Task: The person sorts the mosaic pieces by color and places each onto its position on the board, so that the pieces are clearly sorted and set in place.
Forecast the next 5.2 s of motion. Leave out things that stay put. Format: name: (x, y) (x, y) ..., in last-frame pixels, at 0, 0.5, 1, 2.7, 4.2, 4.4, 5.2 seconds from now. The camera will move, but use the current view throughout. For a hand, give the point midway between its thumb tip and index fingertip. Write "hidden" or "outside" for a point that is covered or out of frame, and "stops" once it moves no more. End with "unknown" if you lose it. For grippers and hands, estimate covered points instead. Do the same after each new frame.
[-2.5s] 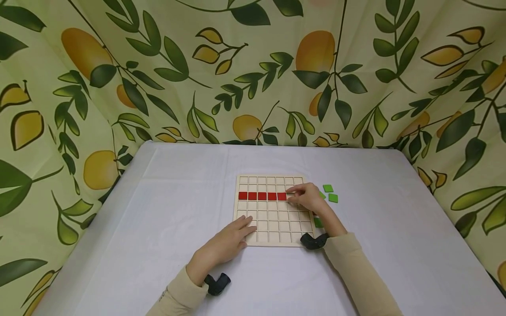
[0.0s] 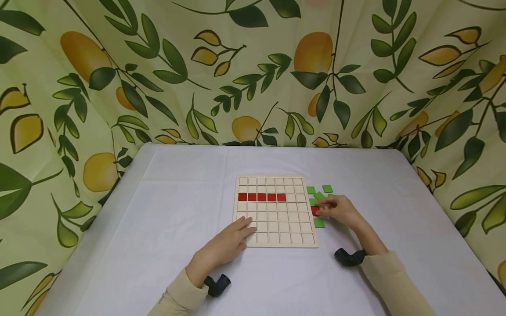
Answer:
red square mosaic tile: (315, 211) (315, 211) (316, 211) (317, 211) (308, 203) (307, 202) (301, 199)
right hand: (320, 211) (324, 214) (323, 215) (325, 213) (316, 205) (315, 204) (309, 200)

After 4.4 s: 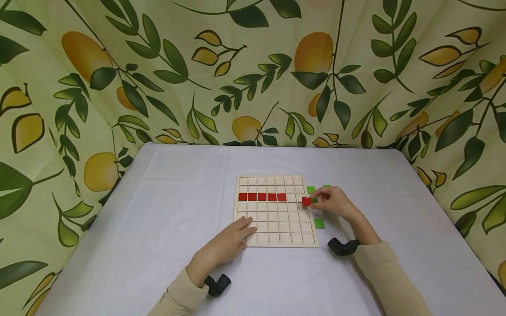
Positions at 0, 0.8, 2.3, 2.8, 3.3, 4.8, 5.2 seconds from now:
red square mosaic tile: (307, 202) (301, 199) (293, 197) stops
right hand: (315, 204) (309, 200) (301, 198) (299, 198) (300, 200) (318, 219) (320, 222)

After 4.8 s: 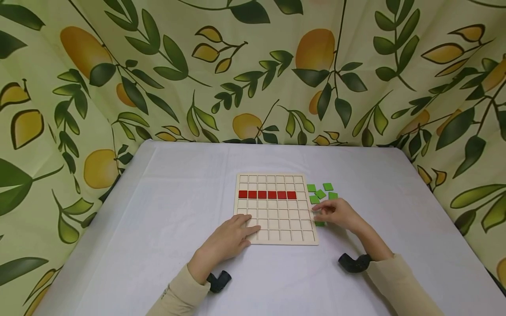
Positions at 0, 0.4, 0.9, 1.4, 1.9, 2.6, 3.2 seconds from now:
green square mosaic tile: (319, 223) (319, 223) (319, 223) (319, 222) (320, 221) (318, 216) (312, 212)
right hand: (318, 217) (321, 220) (325, 225) (326, 225) (326, 225) (326, 220) (320, 215)

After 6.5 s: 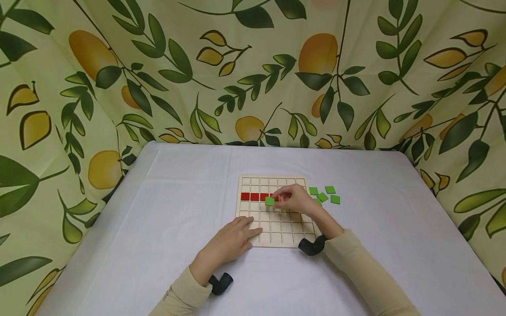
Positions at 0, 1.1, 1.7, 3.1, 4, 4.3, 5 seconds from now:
green square mosaic tile: (270, 201) (259, 203) (254, 204) (246, 205) stops
right hand: (275, 204) (264, 206) (258, 207) (250, 208) (249, 207) (249, 207) (253, 207)

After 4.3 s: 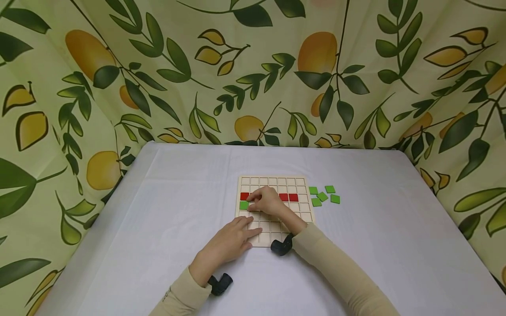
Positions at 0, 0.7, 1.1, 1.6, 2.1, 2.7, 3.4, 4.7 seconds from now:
right hand: (249, 207) (253, 207) (258, 208) (265, 209) (273, 209) (284, 209) (303, 209) (321, 204)

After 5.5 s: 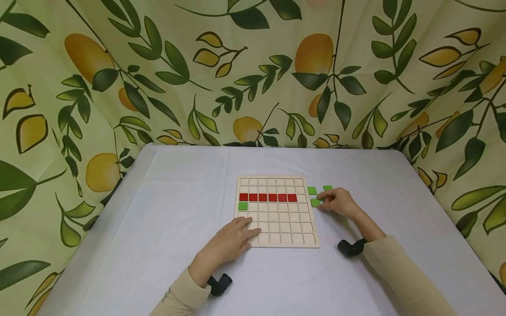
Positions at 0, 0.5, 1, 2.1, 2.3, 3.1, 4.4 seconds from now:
green square mosaic tile: (315, 203) (315, 203) (315, 203) (307, 204) (306, 205) (298, 208) (285, 208)
right hand: (322, 205) (321, 204) (321, 204) (313, 207) (312, 208) (304, 211) (290, 210)

